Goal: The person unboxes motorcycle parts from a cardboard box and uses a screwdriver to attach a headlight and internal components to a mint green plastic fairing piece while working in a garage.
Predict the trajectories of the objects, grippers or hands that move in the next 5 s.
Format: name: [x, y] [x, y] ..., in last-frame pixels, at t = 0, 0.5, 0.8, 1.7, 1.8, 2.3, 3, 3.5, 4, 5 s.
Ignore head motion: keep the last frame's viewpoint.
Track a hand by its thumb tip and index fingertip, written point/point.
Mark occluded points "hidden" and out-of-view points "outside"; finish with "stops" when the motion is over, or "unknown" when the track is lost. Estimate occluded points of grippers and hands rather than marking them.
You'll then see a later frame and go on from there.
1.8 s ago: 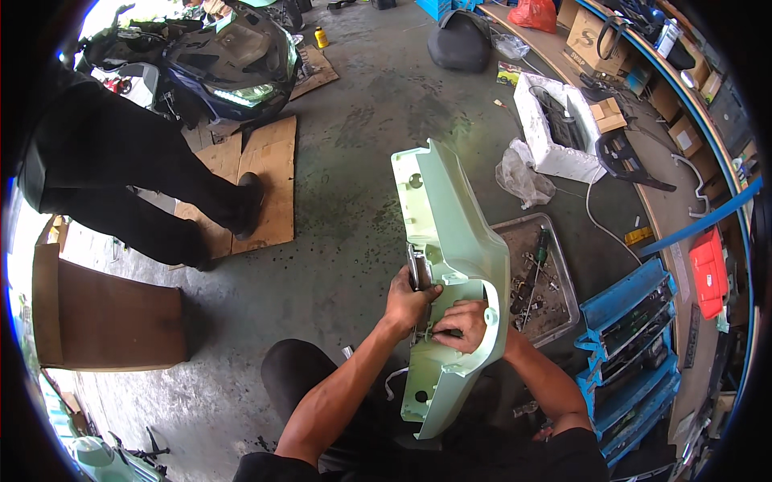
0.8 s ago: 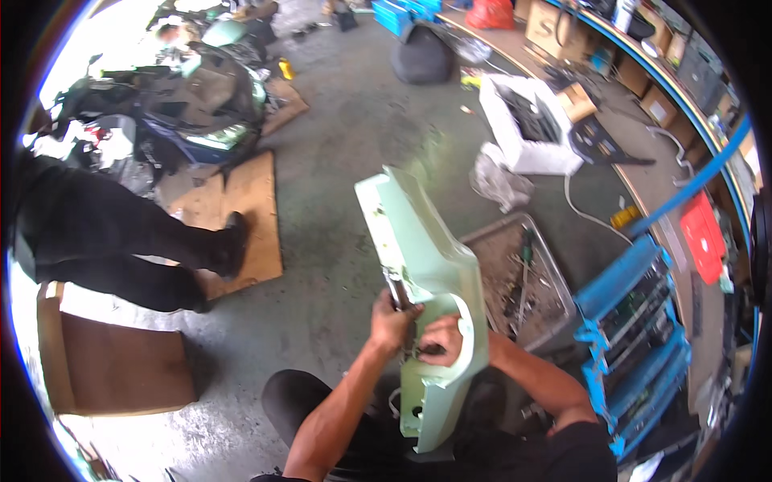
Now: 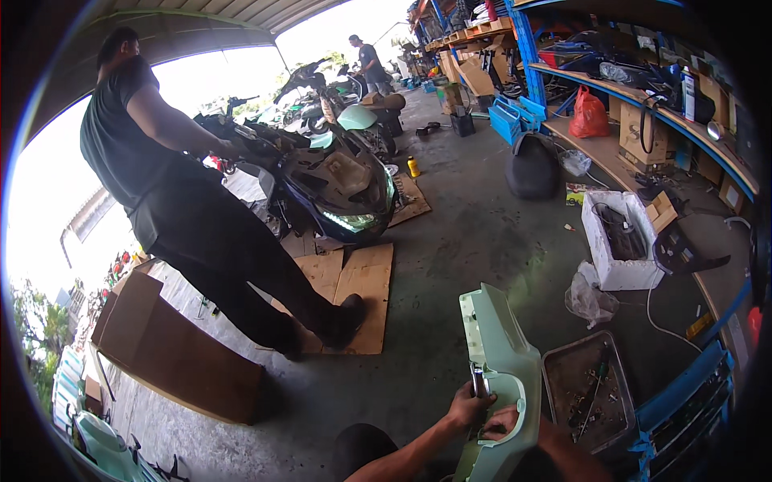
mint green plastic fairing: [502, 383] [501, 383] [501, 381] [496, 384] [496, 383] [498, 383] [500, 383] [508, 397] [515, 399] [507, 395]
long green-handled screwdriver: [596, 388] [596, 388] [596, 388] [596, 388] [596, 388] [596, 388] [609, 364] [562, 335] [465, 344] [510, 330]
left hand: [495, 395]/[488, 389] [494, 395]/[488, 387] [496, 394]/[490, 387] [493, 394]/[488, 387] [492, 392]/[486, 386] [494, 393]/[490, 386] [495, 393]/[492, 386] [502, 399]/[499, 390] stops
right hand: [484, 436]/[486, 430] [565, 376]/[570, 372] [601, 396]/[612, 389] [605, 391]/[612, 383] [605, 398]/[616, 388] [596, 402]/[602, 401] [615, 380]/[611, 386] [639, 330]/[638, 316] [583, 335]/[588, 326] [572, 327]/[578, 319]

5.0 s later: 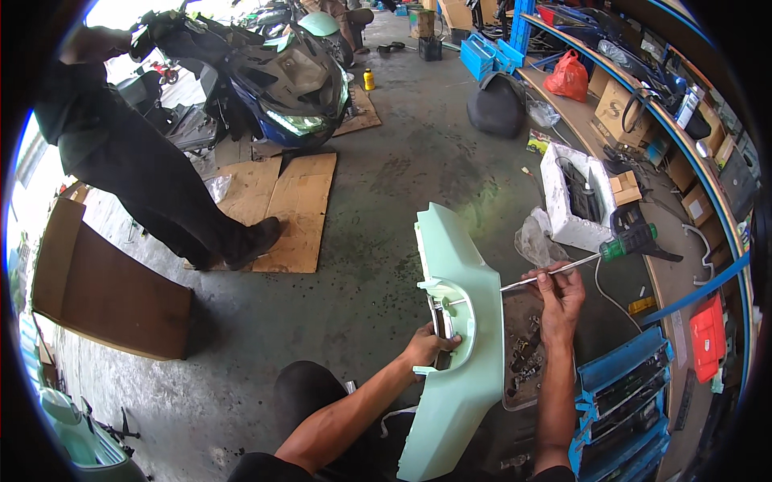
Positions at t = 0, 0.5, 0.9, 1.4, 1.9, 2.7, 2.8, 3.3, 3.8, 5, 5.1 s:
mint green plastic fairing: [461, 333] [464, 332] [465, 332] [461, 330] [463, 334] [459, 337] [458, 335] [446, 339] [458, 357] [454, 346] [456, 348]
long green-handled screwdriver: [573, 265] [590, 256] [594, 255] [591, 256] [599, 279] [593, 290] [594, 290] [585, 330] [595, 360] [583, 363] [585, 362]
left hand: [460, 338]/[457, 328] [458, 343]/[463, 329] [456, 347]/[462, 328] [453, 346]/[459, 329] [456, 347]/[457, 332] [454, 351]/[454, 337] [454, 349]/[453, 335] [444, 352]/[441, 338] [454, 361]/[453, 345] [452, 348]/[452, 330] [452, 348]/[455, 327]
right hand: [544, 271]/[549, 264] [553, 268]/[554, 261] [560, 268]/[581, 233] [610, 269]/[611, 233] [628, 279]/[678, 246] [646, 282]/[670, 264] [636, 284]/[660, 261] [626, 352]/[643, 321] [639, 375]/[646, 354] [617, 393]/[616, 366] [621, 389]/[616, 366]

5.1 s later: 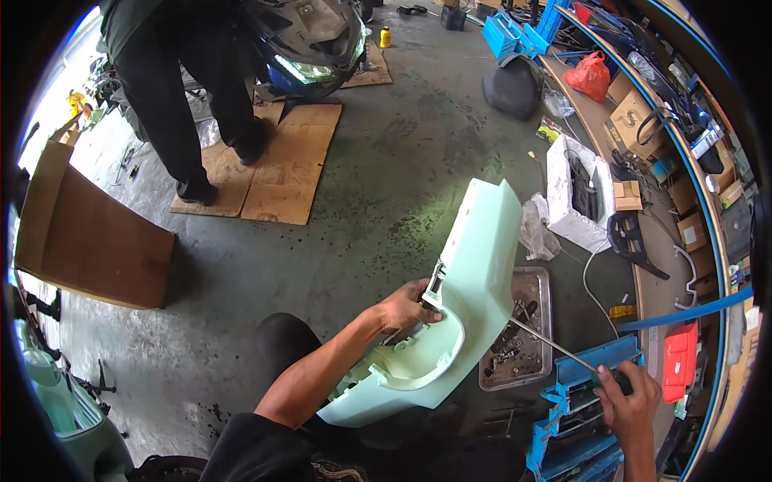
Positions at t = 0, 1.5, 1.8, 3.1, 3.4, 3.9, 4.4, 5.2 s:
mint green plastic fairing: [446, 322] [450, 315] [446, 295] [451, 285] [449, 282] [448, 279] stops
long green-handled screwdriver: [574, 358] [559, 371] [560, 358] [516, 386] [513, 379] stops
left hand: [443, 322]/[447, 300] [444, 318]/[449, 291] [440, 298]/[445, 268] [435, 282]/[430, 262] [432, 278]/[428, 257] [431, 276]/[426, 253] stops
right hand: [602, 391]/[603, 368] [584, 408]/[584, 382] [583, 397]/[583, 374] [569, 430]/[587, 391] [582, 417]/[597, 385] [589, 406]/[596, 377] [580, 411]/[591, 380] [573, 417]/[590, 387]

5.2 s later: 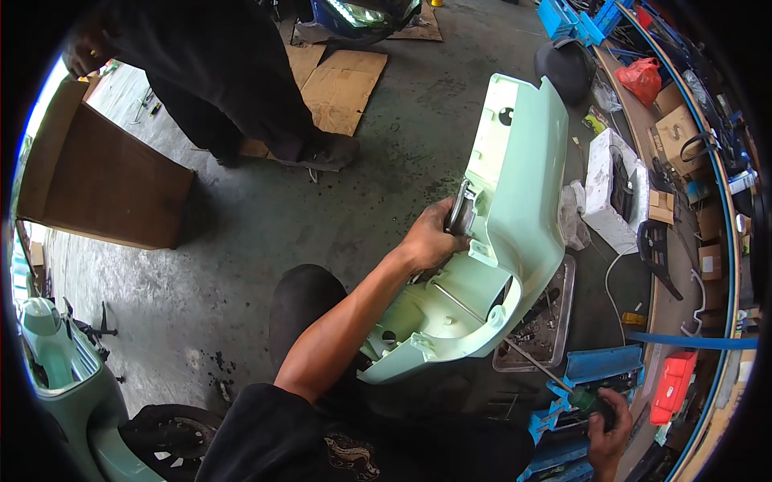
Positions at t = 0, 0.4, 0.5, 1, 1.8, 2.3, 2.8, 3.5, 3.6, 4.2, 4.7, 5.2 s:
mint green plastic fairing: [489, 248] [490, 250] [491, 255] [494, 257] [482, 270] [487, 274] [487, 272] [483, 273] [481, 275] [497, 287] [503, 276] [483, 227]
long green-handled screwdriver: [534, 363] [523, 368] [521, 374] [524, 376] [547, 391] [583, 350] [584, 348] [603, 332] [605, 332] [617, 351] [592, 364] [544, 365]
left hand: [474, 245]/[469, 220] [475, 246]/[469, 224] [474, 248]/[468, 227] [478, 249]/[474, 227] [472, 257]/[470, 235] [481, 271]/[479, 249] [484, 270]/[483, 251] [487, 278]/[488, 254] [488, 280]/[489, 257] [483, 280]/[484, 257] [479, 272]/[479, 247] [472, 235]/[473, 201]
right hand: [587, 418]/[607, 391] [574, 424]/[585, 401] [570, 430]/[573, 411] [582, 417]/[571, 413] [573, 430]/[576, 409] [597, 394]/[611, 367] [599, 394]/[613, 366] [628, 377]/[633, 356] [635, 374]/[636, 355] [633, 395]/[644, 364] [616, 401]/[610, 388] [576, 415]/[582, 394]

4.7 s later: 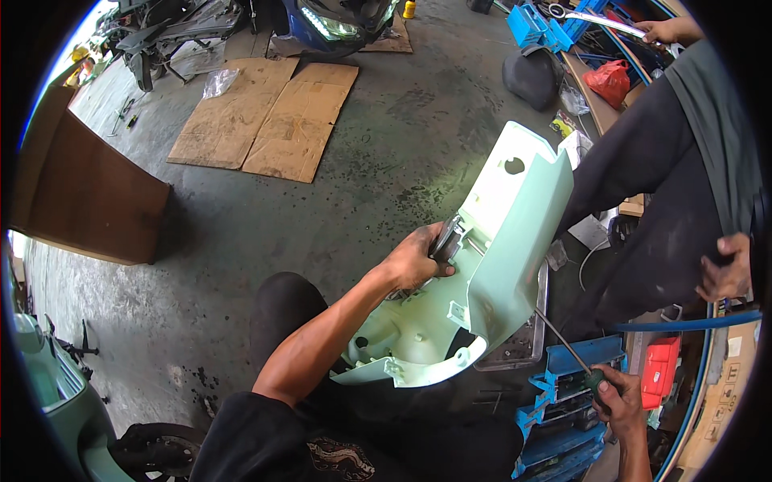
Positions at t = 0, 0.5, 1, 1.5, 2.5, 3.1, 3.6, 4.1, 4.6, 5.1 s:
mint green plastic fairing: [476, 275] [454, 228] [459, 234] [460, 234] [425, 227] [459, 263] [482, 271] [510, 271] [419, 155] hidden
long green-handled screwdriver: [572, 352] [524, 358] [516, 359] [516, 362] [530, 368] [525, 317] [563, 306] [563, 306] [563, 306] hidden
left hand: [452, 272]/[451, 249] [444, 236]/[444, 205] [443, 232]/[442, 199] [436, 236]/[446, 200] [412, 225]/[412, 208] [444, 257]/[439, 232] [466, 262]/[460, 245] [475, 285]/[486, 258] [358, 272]/[301, 117] unknown
right hand: [600, 384]/[593, 372] [562, 402]/[565, 382] [550, 398]/[554, 374] [551, 399]/[555, 374] [558, 398]/[562, 381] [504, 345]/[519, 336] [510, 345]/[494, 318] [537, 324]/[522, 335] [528, 300]/[518, 312] [109, 325]/[150, 338]

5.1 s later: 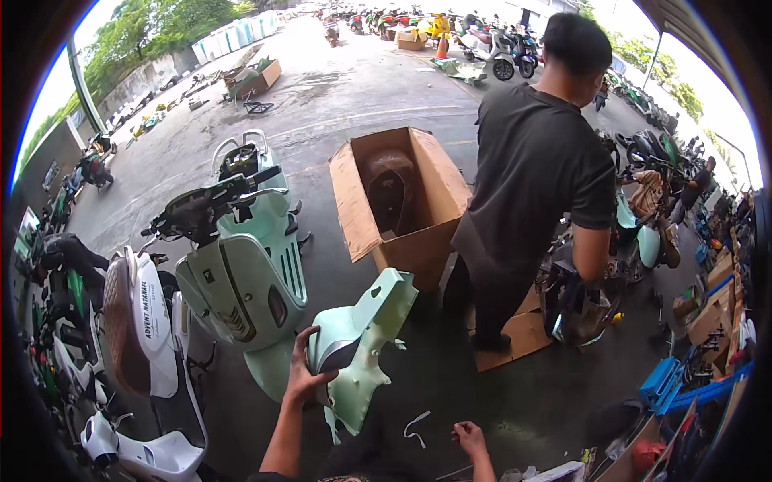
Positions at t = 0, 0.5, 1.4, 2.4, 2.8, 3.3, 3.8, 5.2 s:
mint green plastic fairing: [357, 346] [325, 279] hidden hidden [326, 274] [335, 213] [344, 249] [375, 253]
headlight with black housing: hidden hidden [414, 246] [416, 252] [405, 205] [404, 165] [400, 204] [364, 242]
left hand: [337, 377]/[320, 330] [312, 292]/[288, 274] [343, 307]/[316, 309] [350, 307]/[320, 309] [343, 288]/[306, 278] [338, 228]/[296, 224] [320, 256]/[327, 258] [342, 251]/[348, 241]
right hand: [455, 423]/[454, 425] [415, 213]/[417, 218] [408, 275]/[412, 275] [407, 257]/[428, 260] [401, 218]/[420, 206] [428, 168]/[415, 171] [438, 198]/[421, 195] [367, 255]/[400, 233]

